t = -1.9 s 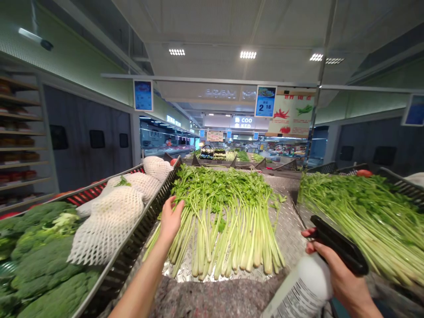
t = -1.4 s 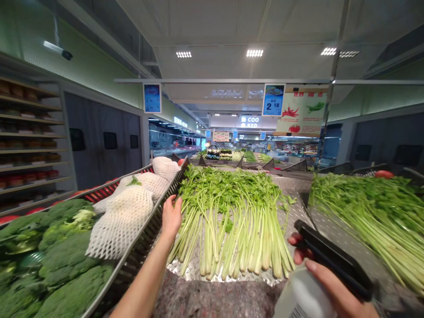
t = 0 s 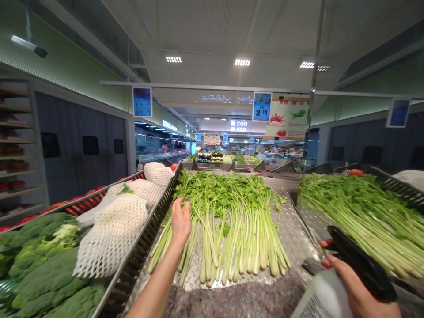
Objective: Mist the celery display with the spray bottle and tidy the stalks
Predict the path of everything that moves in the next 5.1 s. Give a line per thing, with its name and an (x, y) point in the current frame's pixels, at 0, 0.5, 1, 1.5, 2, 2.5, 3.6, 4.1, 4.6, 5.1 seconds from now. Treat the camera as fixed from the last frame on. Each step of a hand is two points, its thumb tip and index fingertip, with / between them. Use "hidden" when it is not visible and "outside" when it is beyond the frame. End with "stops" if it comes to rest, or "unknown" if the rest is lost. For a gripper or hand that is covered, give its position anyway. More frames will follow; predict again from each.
white spray bottle with black trigger head: (331, 292) (301, 281) (249, 266) (243, 260) (249, 263) (278, 267) (265, 266) (250, 263) (286, 265) (275, 267)
left hand: (187, 203)/(185, 198) (187, 203)/(185, 197) (179, 203)/(177, 198) (182, 202)/(179, 197) (188, 207)/(183, 201) (189, 208)/(185, 201) (190, 207)/(186, 200) (187, 207)/(183, 201) (192, 206)/(188, 200) (195, 204)/(191, 198)
right hand: (331, 257)/(327, 250) (292, 257)/(285, 242) (239, 237)/(236, 230) (234, 226)/(232, 222) (240, 226)/(236, 220) (273, 224)/(270, 219) (254, 230)/(251, 224) (242, 231)/(238, 224) (286, 229)/(283, 222) (267, 231)/(263, 224)

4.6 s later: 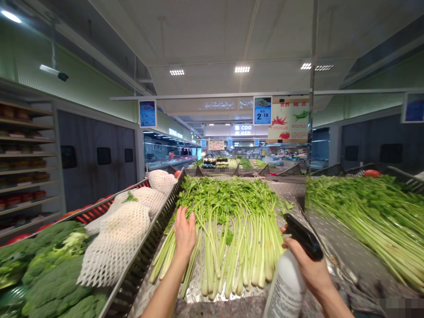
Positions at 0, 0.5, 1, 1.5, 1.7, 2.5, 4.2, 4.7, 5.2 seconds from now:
white spray bottle with black trigger head: (289, 278) (276, 280) (260, 276) (294, 288) (297, 285) (265, 292) (299, 266) hidden hidden
left hand: (191, 214)/(189, 207) (195, 211)/(192, 205) (186, 213)/(183, 207) (201, 209)/(198, 203) (203, 208)/(201, 201) (191, 214)/(189, 208) (189, 217)/(186, 210) (181, 218)/(178, 212) (176, 219)/(173, 211)
right hand: (288, 238)/(286, 230) (266, 240)/(263, 231) (254, 238)/(251, 232) (293, 235)/(290, 228) (292, 234)/(289, 228) (262, 238)/(259, 231) (295, 239)/(299, 232) unknown

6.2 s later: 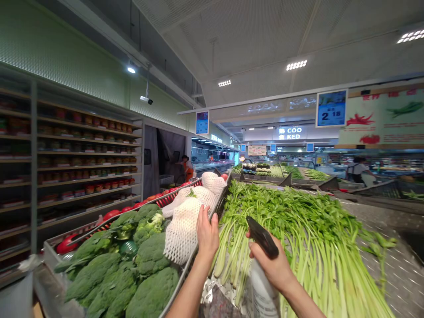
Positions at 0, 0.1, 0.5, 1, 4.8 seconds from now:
white spray bottle with black trigger head: (263, 281) (260, 283) (309, 281) (338, 295) (348, 299)
left hand: (214, 215)/(210, 207) (215, 214)/(211, 205) (222, 208)/(218, 200) (236, 210)/(233, 202) (225, 206)/(219, 195)
right hand: (252, 245)/(249, 239) (251, 248)/(248, 242) (297, 245)/(292, 240) (324, 255)/(320, 247) (322, 257)/(321, 254)

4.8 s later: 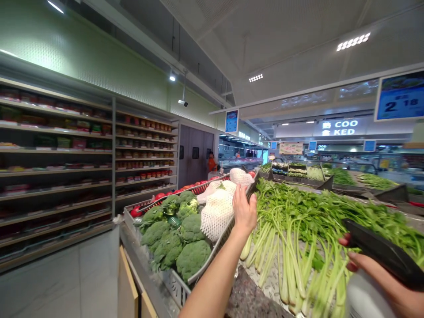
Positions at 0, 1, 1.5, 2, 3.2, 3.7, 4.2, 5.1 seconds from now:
white spray bottle with black trigger head: (371, 290) (366, 269) (363, 259) (365, 294) outside outside outside (324, 277)
left hand: (251, 195)/(246, 186) (246, 191)/(242, 183) (243, 191)/(239, 183) (251, 193)/(245, 185) (254, 196)/(250, 188) (261, 199)/(257, 191) (255, 198)/(251, 190) (247, 200)/(242, 192)

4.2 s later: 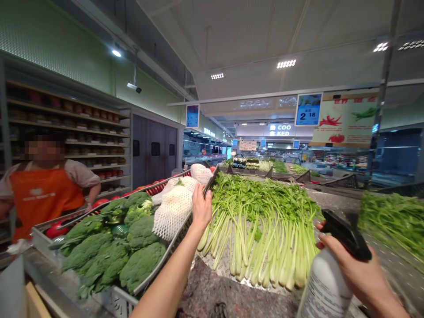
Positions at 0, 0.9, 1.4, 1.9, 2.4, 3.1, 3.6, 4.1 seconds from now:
white spray bottle with black trigger head: (329, 281) (254, 247) (261, 247) hidden hidden (287, 258) (258, 250) (240, 251)
left hand: (208, 191)/(205, 184) (201, 194)/(198, 188) (202, 196)/(199, 189) (213, 197)/(210, 190) (209, 205)/(206, 198) (202, 200)/(200, 193) (196, 198)/(193, 190) (195, 197)/(193, 189)
right hand: (320, 232)/(319, 225) (246, 215)/(246, 211) (255, 215)/(256, 209) unknown

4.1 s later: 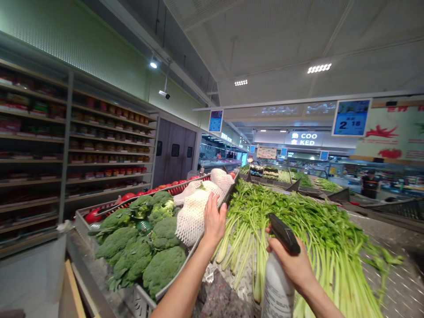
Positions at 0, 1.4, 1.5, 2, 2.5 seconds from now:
white spray bottle with black trigger head: (279, 278) (325, 295) (322, 294) (316, 298) (339, 313)
left hand: (222, 204)/(219, 195) (236, 210)/(230, 200) (238, 210)/(232, 201) (245, 213)/(238, 205) (249, 213)/(241, 204)
right hand: (271, 236)/(269, 230) (312, 243)/(312, 236) (310, 242)/(310, 235) (308, 240)/(305, 234) (337, 250)/(335, 245)

